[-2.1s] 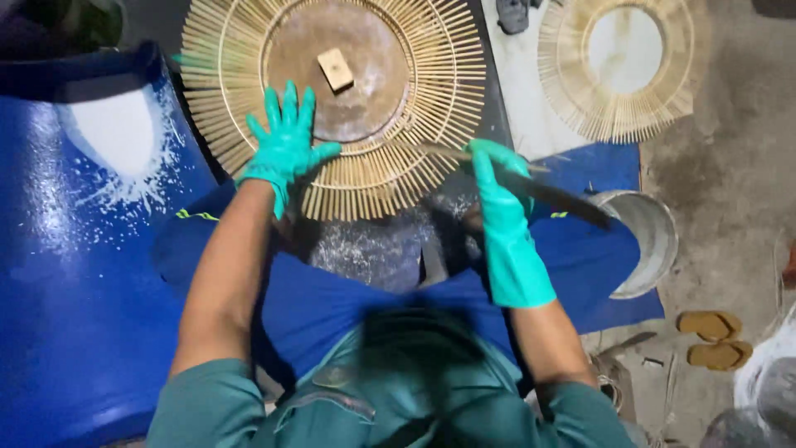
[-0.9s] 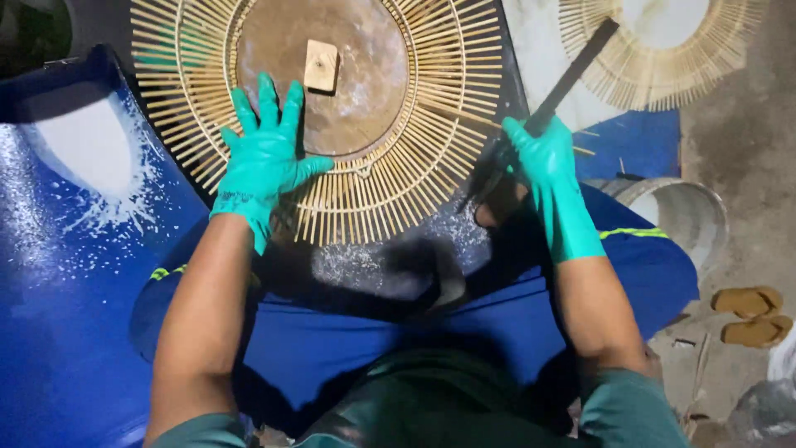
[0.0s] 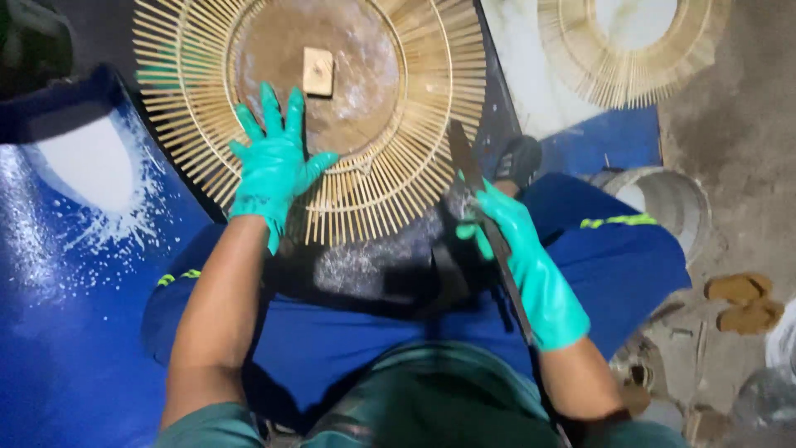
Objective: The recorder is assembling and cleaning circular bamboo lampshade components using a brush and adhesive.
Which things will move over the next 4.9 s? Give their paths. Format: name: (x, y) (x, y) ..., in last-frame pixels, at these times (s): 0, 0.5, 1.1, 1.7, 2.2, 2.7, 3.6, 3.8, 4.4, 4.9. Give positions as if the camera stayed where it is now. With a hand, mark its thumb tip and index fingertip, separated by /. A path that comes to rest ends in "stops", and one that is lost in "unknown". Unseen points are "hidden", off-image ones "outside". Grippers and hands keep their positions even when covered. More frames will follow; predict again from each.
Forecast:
large bamboo spoke ring on wooden disc: (317, 73) (328, 68) (328, 64) (332, 75) (326, 63) (327, 59) (337, 78) stops
long dark metal blade: (490, 230) (491, 231) (494, 214) (506, 181) (482, 237) (535, 182) (510, 220) (498, 226) (488, 230) (482, 220)
thin bamboo stick: (458, 214) (458, 226) (468, 208) (482, 184) (459, 225) (504, 169) (492, 189) (487, 194) (471, 209) (461, 218)
left hand: (337, 159)/(294, 89) (337, 153)/(298, 77) (333, 158)/(304, 81) (329, 160)/(313, 81) (347, 152)/(309, 82) (335, 151)/(305, 82) (347, 153)/(304, 72) (347, 146)/(306, 66) (344, 150)/(307, 72) (343, 144)/(316, 72)
right hand: (494, 192)/(486, 175) (486, 201)/(475, 191) (493, 179)/(479, 162) (497, 142)/(487, 125) (476, 204)/(472, 182) (521, 167)/(543, 133) (501, 185)/(496, 177) (492, 197)/(477, 196) (488, 193)/(479, 180) (460, 195)/(453, 207)

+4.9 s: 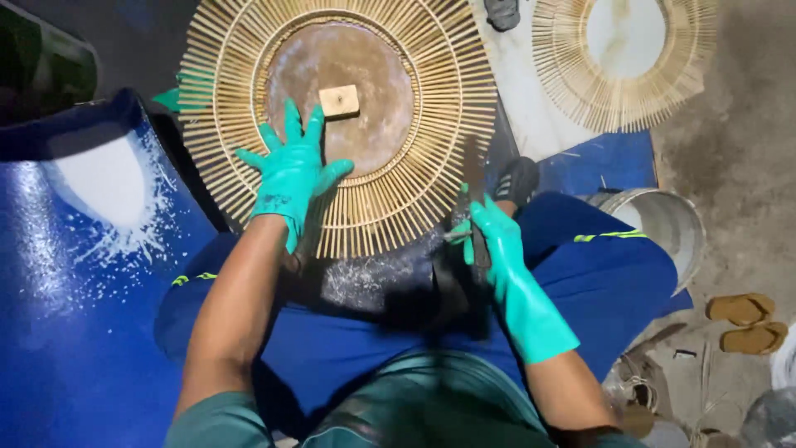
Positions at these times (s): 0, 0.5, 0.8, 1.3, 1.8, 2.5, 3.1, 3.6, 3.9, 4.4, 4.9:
large bamboo spoke ring on wooden disc: (338, 101) (340, 89) (342, 107) (341, 94) (338, 73) (329, 72) (322, 65) (326, 63) (341, 83) stops
long dark metal blade: (479, 236) (476, 239) (482, 236) (558, 171) (525, 126) (525, 189) (480, 210) (466, 228) (475, 236) (550, 156) (541, 109)
thin bamboo stick: (458, 235) (457, 217) (461, 230) (512, 162) (498, 128) (499, 151) hidden hidden hidden (510, 152) (512, 118)
left hand: (341, 166)/(315, 100) (341, 173)/(322, 104) (341, 171)/(323, 101) (353, 163)/(314, 98) (353, 161)/(311, 94) (357, 154)/(307, 95) (358, 152)/(305, 94) (356, 151)/(308, 93) (350, 160)/(314, 92) (329, 159)/(317, 102) (353, 159)/(303, 93)
right hand: (456, 212)/(450, 225) (470, 207)/(465, 216) (478, 200)/(473, 185) (528, 168)/(577, 126) (500, 138)/(550, 92) (517, 150)/(519, 136) (479, 188)/(469, 198) (473, 207)/(460, 207) (476, 201)/(460, 204) (523, 161)/(566, 116) (511, 125)/(567, 76)

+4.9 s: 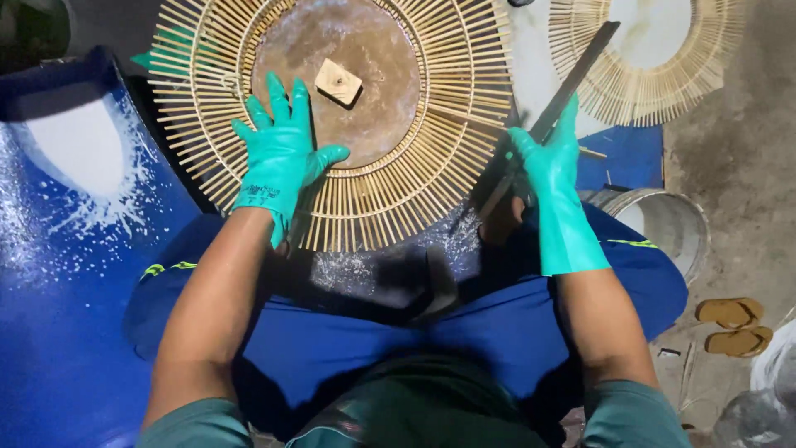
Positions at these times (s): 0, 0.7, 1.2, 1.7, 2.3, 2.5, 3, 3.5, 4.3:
large bamboo spoke ring on wooden disc: (337, 82) (337, 90) (335, 91) (323, 99) (322, 109) (326, 105) (324, 86) (322, 73) (319, 88)
long dark metal blade: (545, 124) (540, 119) (540, 121) (597, 244) (501, 239) (509, 253) (524, 253) (565, 121) (543, 136)
thin bamboo stick: (514, 131) (518, 125) (520, 133) (503, 177) (445, 203) (438, 217) (438, 209) (511, 131) (497, 156)
left hand: (345, 160)/(295, 84) (345, 158)/(297, 80) (339, 158)/(295, 80) (346, 140)/(286, 92) (341, 137)/(290, 93) (340, 142)/(291, 93) (333, 141)/(287, 91) (342, 158)/(292, 92) (357, 153)/(313, 98)
right hand: (512, 138)/(575, 93) (519, 130)/(569, 81) (516, 134)/(559, 87) (522, 177)/(542, 140) (465, 209)/(461, 187) (464, 218)/(459, 199) (466, 212)/(464, 192) (520, 137)/(530, 134) (497, 151)/(499, 160)

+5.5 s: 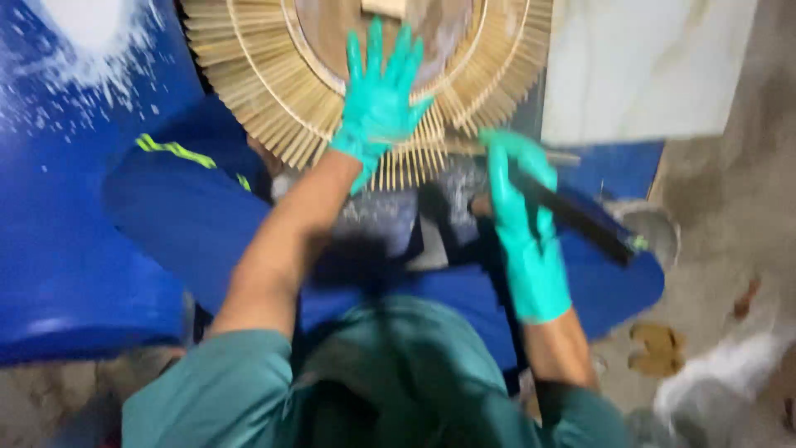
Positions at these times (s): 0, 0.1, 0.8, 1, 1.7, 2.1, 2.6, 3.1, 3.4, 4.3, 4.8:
large bamboo spoke ring on wooden disc: (379, 19) (392, 9) (372, 5) outside (385, 0) outside (404, 6) (409, 12) (414, 18) (406, 23) (404, 19)
long dark metal blade: (547, 199) (565, 223) (559, 223) (541, 201) (546, 221) (557, 226) (584, 236) (573, 150) (556, 151) (557, 171) (540, 162)
thin bamboo stick: (491, 151) (489, 170) (490, 166) (475, 149) (499, 170) (495, 173) (523, 185) (537, 154) (525, 154) (524, 164) (515, 159)
left hand: (430, 101)/(418, 41) (433, 103)/(422, 43) (425, 113)/(409, 48) (434, 95)/(416, 36) (397, 120)/(406, 64) (369, 105)/(382, 54) (358, 99)/(361, 56) (383, 113)/(352, 41) (381, 118)/(358, 41) (380, 104)/(354, 38) (393, 113)/(357, 32)
right hand: (508, 152)/(501, 140) (507, 154)/(498, 142) (517, 167)/(515, 151) (503, 159)/(500, 143) (514, 175)/(511, 158) (518, 173)/(516, 160) (542, 181)/(538, 169) (540, 152)/(547, 159) (526, 149)/(529, 150) (528, 161)/(529, 171) (516, 155)/(524, 156)

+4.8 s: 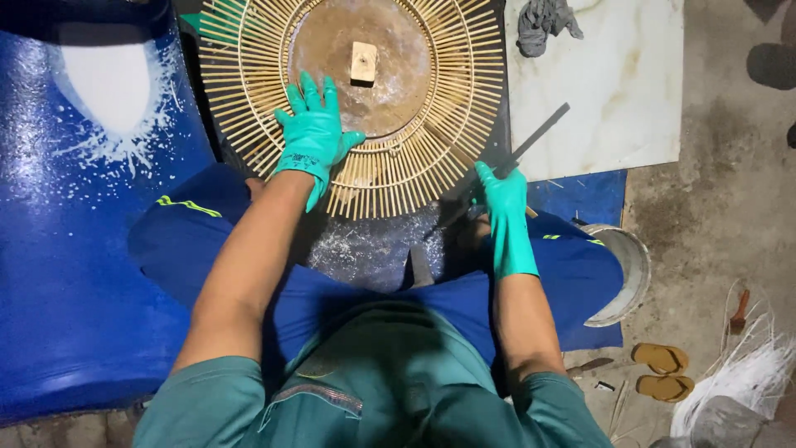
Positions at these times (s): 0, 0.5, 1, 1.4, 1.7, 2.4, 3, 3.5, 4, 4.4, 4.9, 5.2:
large bamboo spoke ring on wooden disc: (362, 62) (365, 59) (362, 56) (361, 64) (366, 60) (367, 57) (377, 79) (380, 78) (377, 82) (374, 87) (377, 80) (375, 74)
long dark metal blade: (502, 169) (511, 203) (473, 214) (474, 228) (465, 214) (553, 168) (532, 164) (533, 152) (539, 145) (549, 150) (522, 163) (514, 170)
thin bamboo stick: (480, 169) (491, 200) hidden hidden hidden (518, 162) (509, 166) (516, 158) (524, 158) (531, 160) (509, 164) (504, 172)
left hand: (363, 139)/(325, 76) (366, 138)/(328, 76) (372, 134)/(327, 78) (370, 135)/(325, 79) (366, 140)/(327, 78) (366, 133)/(325, 57) (348, 141)/(339, 65) (376, 141)/(350, 58) (372, 144)/(352, 59) (362, 142)/(354, 64) stops
right hand: (479, 165)/(488, 166) (509, 178)/(498, 184) (479, 185)/(465, 176) (479, 184)/(461, 173) (476, 183)/(461, 172) (521, 168)/(577, 151) (510, 161)/(547, 145) (512, 154)/(525, 157) (518, 152)/(534, 151) (529, 153)/(540, 153) (506, 159)/(508, 158) (500, 164)/(502, 169)

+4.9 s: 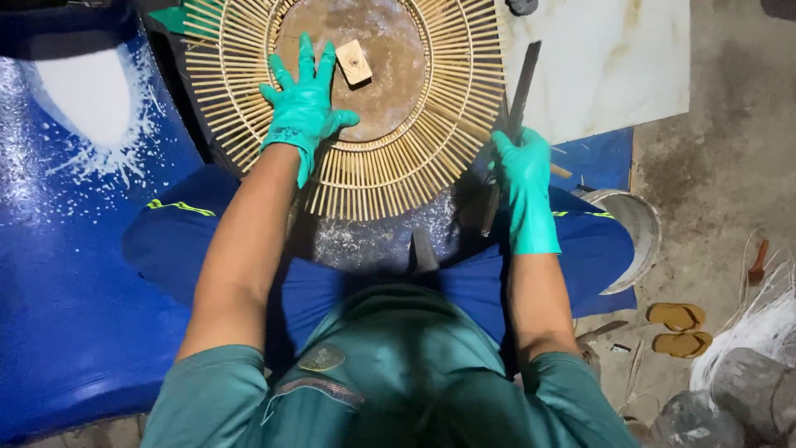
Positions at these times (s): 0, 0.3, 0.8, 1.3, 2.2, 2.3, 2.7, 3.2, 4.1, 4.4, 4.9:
large bamboo spoke ring on wooden disc: (352, 62) (350, 56) (349, 58) (343, 57) (348, 65) (352, 64) (345, 65) (343, 61) (325, 54) (326, 58) (330, 45)
long dark metal blade: (511, 137) (503, 146) (506, 132) (559, 196) (503, 214) (510, 227) (543, 151) (503, 139) (492, 184) (484, 184) (498, 185)
thin bamboo stick: (498, 139) (493, 148) (494, 140) (485, 146) (444, 188) (444, 190) (496, 149) (477, 149) (435, 160) (431, 158) (444, 153)
left hand: (353, 124)/(330, 45) (348, 118)/(333, 47) (352, 128)/(329, 54) (350, 121)/(324, 48) (337, 133)/(329, 63) (339, 133)/(327, 67) (346, 137)/(323, 68) (347, 139)/(323, 66) (390, 126)/(368, 83) (389, 126)/(371, 85) (385, 134)/(371, 92)
right hand: (493, 134)/(497, 133) (488, 140)/(491, 145) (491, 131)/(504, 130) (497, 151)/(500, 134) (456, 187)/(451, 176) (461, 190)/(456, 176) (500, 145)/(509, 142) (475, 146)/(481, 147) (452, 162)/(448, 153) (455, 166)/(446, 154) (466, 173)/(458, 162)

